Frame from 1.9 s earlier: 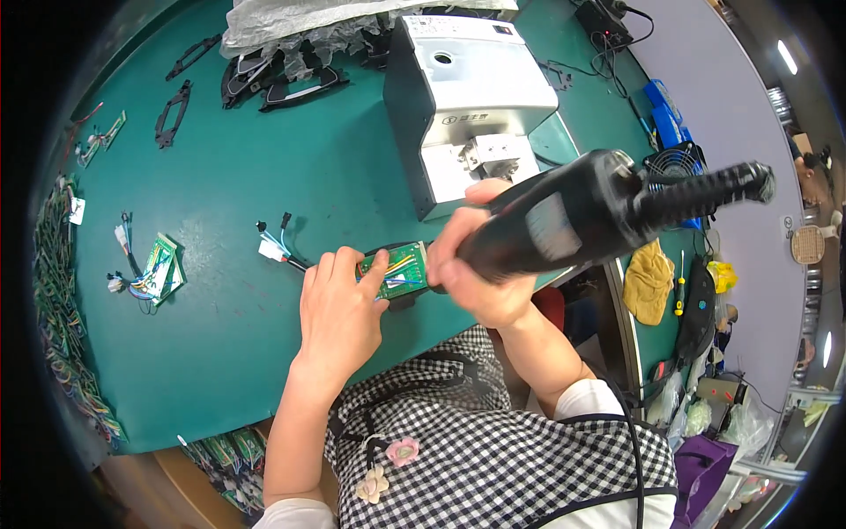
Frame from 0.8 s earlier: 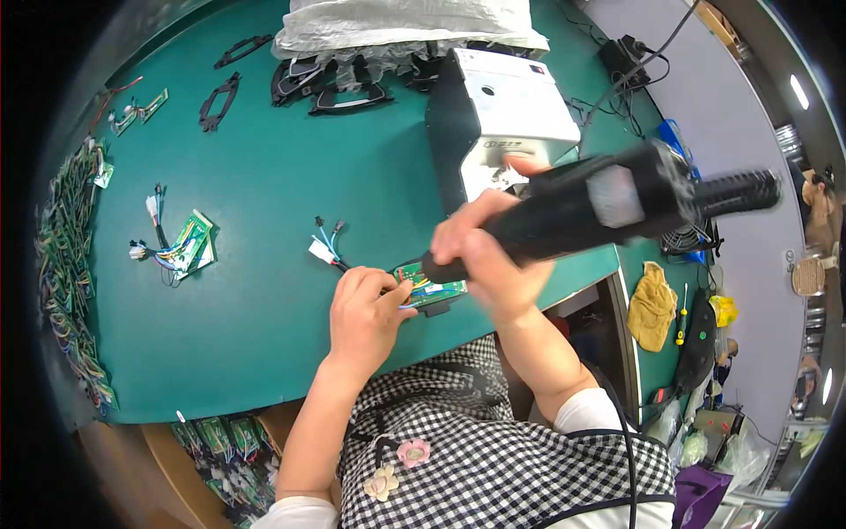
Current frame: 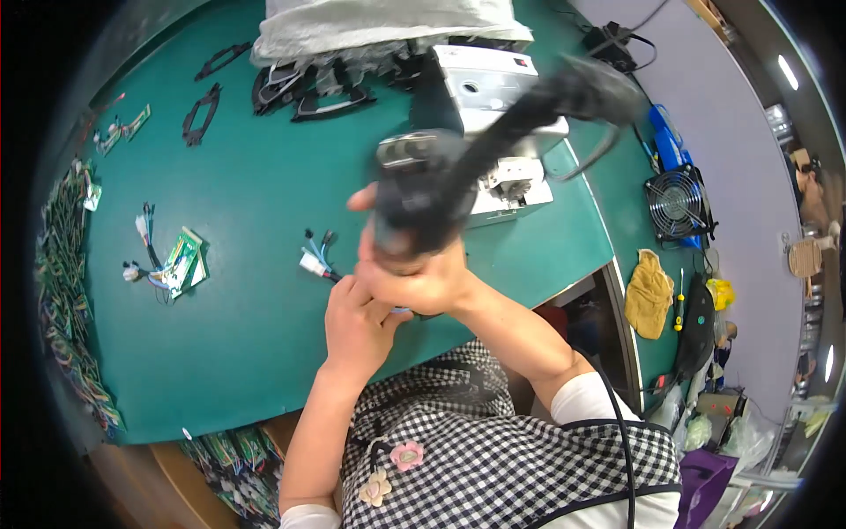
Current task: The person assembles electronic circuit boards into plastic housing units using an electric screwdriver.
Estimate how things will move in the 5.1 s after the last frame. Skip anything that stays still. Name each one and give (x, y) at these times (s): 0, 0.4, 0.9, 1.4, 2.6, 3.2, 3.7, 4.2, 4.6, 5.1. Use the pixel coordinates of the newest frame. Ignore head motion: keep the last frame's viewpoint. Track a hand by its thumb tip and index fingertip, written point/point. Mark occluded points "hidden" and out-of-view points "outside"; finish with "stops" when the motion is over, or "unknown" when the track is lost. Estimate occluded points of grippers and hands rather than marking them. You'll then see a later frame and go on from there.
black electric screwdriver: (420, 196) (620, 132) (541, 279) (418, 266) (593, 305) (580, 294) (610, 240) (652, 198) (604, 204) (516, 210)
wired circuit board in black housing: (411, 292) (414, 284) (407, 278) hidden (296, 219) stops
green circuit board with wires: (181, 259) (181, 259) (181, 259) (181, 259) (181, 259) (181, 259) (173, 256) (200, 301) (371, 307) (386, 295)
black plastic housing frame: (333, 102) (333, 102) (333, 102) (333, 102) (333, 102) (386, 307) (390, 298) (390, 298) (390, 298) (387, 284)
left hand: (400, 319)/(396, 295) (386, 313)/(390, 291) (386, 296)/(396, 285) (393, 297)/(396, 283) (289, 189)/(287, 149) (360, 296)/(356, 285) (179, 273)/(156, 240) (227, 319)/(172, 272) (372, 337)/(350, 292) (396, 328)/(371, 285)
right hand: (378, 271)/(376, 219) (548, 142)/(582, 93) (442, 306)/(494, 203) (374, 340)/(348, 285) (522, 303)/(569, 253) (517, 288)/(566, 238) (569, 233)/(602, 192) (571, 186)/(610, 119) (544, 210)/(573, 138) (419, 239)/(463, 158)

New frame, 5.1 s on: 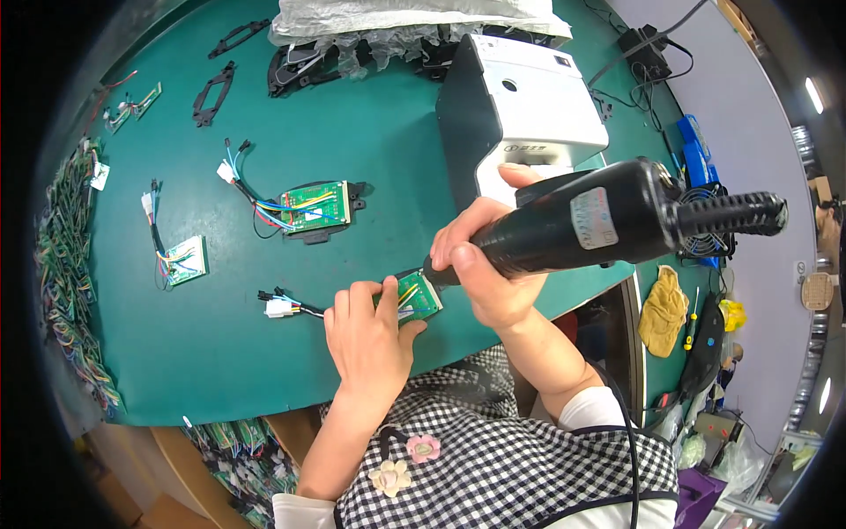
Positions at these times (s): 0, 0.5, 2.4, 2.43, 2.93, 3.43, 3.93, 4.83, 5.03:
black electric screwdriver: (562, 227) (617, 236) (630, 259) (607, 253) (364, 184) (697, 178) (564, 284) (648, 294) (597, 272)
green circuit board with wires: (408, 298) (413, 295) (434, 279) (426, 281) (431, 278) (437, 276) (433, 271) (395, 246) (298, 200)
black plastic housing frame: (412, 288) (427, 284) (438, 288) (432, 292) (437, 288) (443, 284) (433, 268) (400, 254) (305, 209)
left hand: (414, 328)/(392, 282) (412, 325)/(393, 284) (413, 314)/(411, 287) (413, 315)/(410, 288) (424, 318)/(416, 295) (411, 301)/(409, 280) (414, 287)/(415, 281) (355, 261)/(361, 256) (265, 218)/(263, 207)
right hand: (454, 248)/(508, 162) (519, 254)/(583, 163) (531, 262)/(588, 164) (499, 270)/(557, 166) (354, 295)/(336, 216) (634, 159)/(672, 117) (460, 306)/(521, 203) (582, 320)/(620, 209) (505, 289)/(550, 215)

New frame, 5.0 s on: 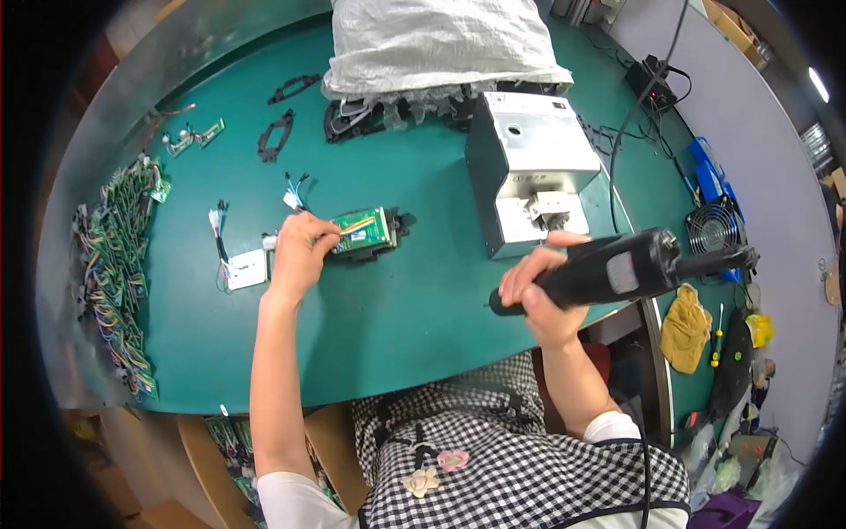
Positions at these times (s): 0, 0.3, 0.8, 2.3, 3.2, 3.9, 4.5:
black electric screwdriver: (595, 272) (585, 302) (588, 265) (678, 227) (586, 260) (652, 247) (632, 278)
green and white circuit board with wires: (246, 270) (246, 270) (246, 270) (274, 279) (447, 314) (448, 315) (455, 304)
black plastic housing frame: hidden hidden (398, 121) (454, 312) (458, 307) (461, 310) (463, 302)
black housing frame with silver rim: (352, 118) (352, 118) (393, 119) (368, 149) stops
black plastic housing frame: hidden hidden (372, 133) (359, 180) stops
left hand: (330, 241)/(330, 232) (375, 159)/(360, 138) (364, 163)/(375, 143) (281, 301)/(262, 259) (424, 340)/(431, 300) (429, 343)/(432, 301) (436, 331)/(436, 291)
right hand: (521, 290)/(553, 231) (520, 312)/(548, 263) (532, 280)/(555, 238) (620, 211)/(670, 170) (505, 270)/(559, 206) (553, 255)/(589, 196) (566, 285)/(613, 217)

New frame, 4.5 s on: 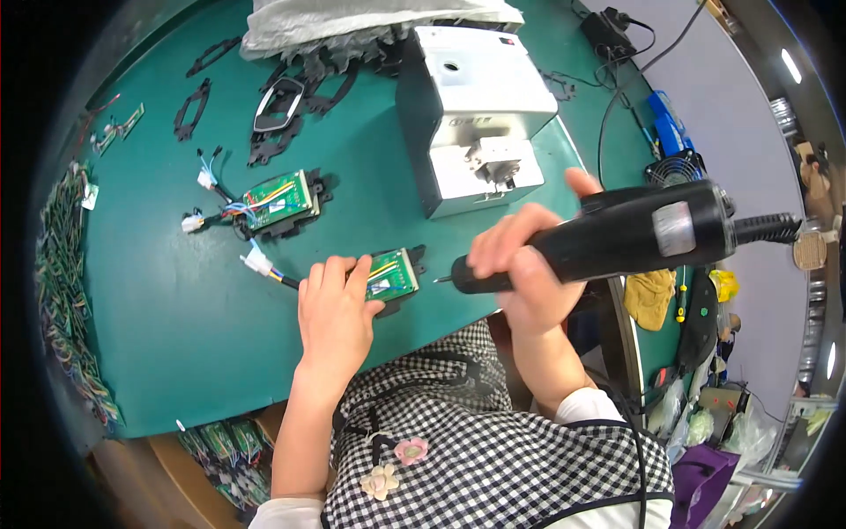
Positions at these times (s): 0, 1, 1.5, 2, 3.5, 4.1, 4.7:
black electric screwdriver: (601, 238) (521, 218) (374, 257) (367, 271) (593, 211) (417, 187) (313, 178)
green and white circuit board with wires: (385, 276) (463, 350) (463, 350) hidden (386, 280) (376, 294) (383, 285)
black plastic housing frame: (394, 274) (429, 286) (453, 294) hidden (397, 283) (394, 304) (394, 292)
left hand: (370, 308)/(364, 262) (513, 393)/(486, 289) (458, 373)/(441, 331) (435, 367)/(419, 335) (374, 316)/(367, 291) (380, 313)/(372, 294) (379, 310)/(368, 292)
right hand: (517, 251)/(572, 161) (464, 390)/(491, 213) outside outside (543, 197)/(604, 115) (335, 249)/(357, 147) (295, 278)/(282, 198)

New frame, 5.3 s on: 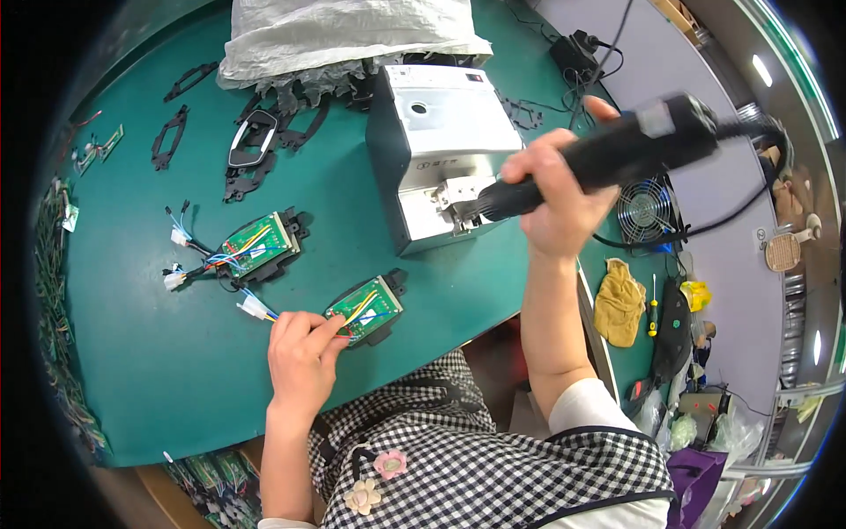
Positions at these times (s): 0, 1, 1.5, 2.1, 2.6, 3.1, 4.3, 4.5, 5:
black electric screwdriver: (601, 156) (387, 340) (531, 276) (534, 294) (525, 280) (525, 257) (604, 208) (580, 139) (511, 234)
green and white circuit board with wires: (364, 309) (296, 266) (260, 241) (268, 246) stops
green circuit board with wires: (110, 142) (110, 142) (110, 142) (110, 142) (110, 142) (110, 151) (372, 305) (348, 314) (359, 318)
black plastic housing frame: (369, 313) (302, 273) (267, 249) (273, 253) stops
black housing frame with silver rim: (252, 139) (252, 139) (252, 139) (213, 141) (316, 313) (372, 332) stops
left hand: (342, 345)/(338, 322) (342, 331)/(343, 337) (232, 280)/(234, 272) (216, 138)/(203, 132) (388, 320)/(354, 292) (112, 163)/(103, 141) (365, 344)/(344, 298) (337, 349)/(327, 299) unknown
right hand: (537, 153)/(581, 100) (324, 383)/(297, 316) (464, 292)/(517, 214) (468, 316)/(506, 244) (475, 284)/(512, 226) (480, 262)/(526, 225) (508, 218)/(570, 124) (497, 196)/(540, 93) (416, 269)/(491, 173)

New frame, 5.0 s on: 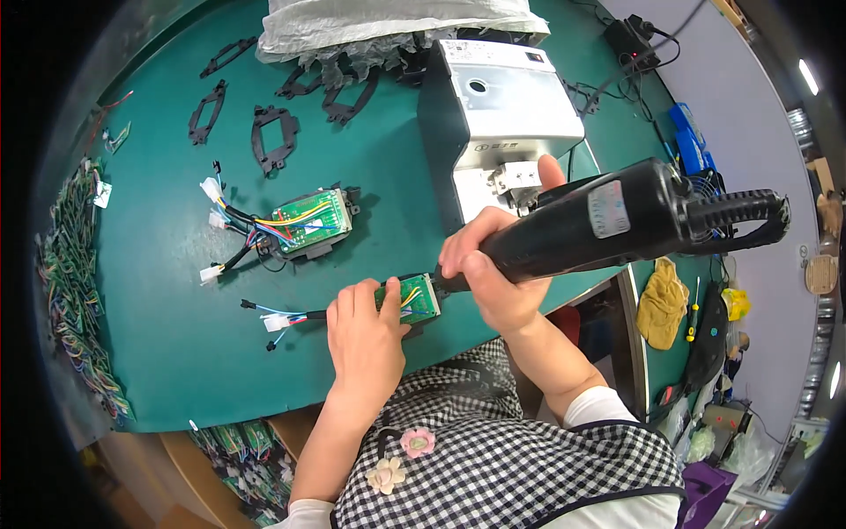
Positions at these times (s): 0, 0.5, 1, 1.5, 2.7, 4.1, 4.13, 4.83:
black electric screwdriver: (568, 227) (488, 207) (660, 148) (558, 258) (597, 238) (612, 264) (594, 279) (593, 291)
green circuit board with wires: (402, 299) (411, 302) (412, 301) (410, 297) (415, 299) (427, 284) (426, 285) (420, 289)
black housing frame with silver rim: (415, 314) (417, 317) (420, 296) (420, 292) (425, 299) (438, 283) stops
right hand: (465, 257)/(550, 159) (412, 270)/(423, 182) (578, 151)/(643, 94) (454, 293)/(503, 197) (489, 254)/(561, 147) (514, 270)/(589, 178) (497, 294)/(578, 193) (537, 309)/(601, 198)

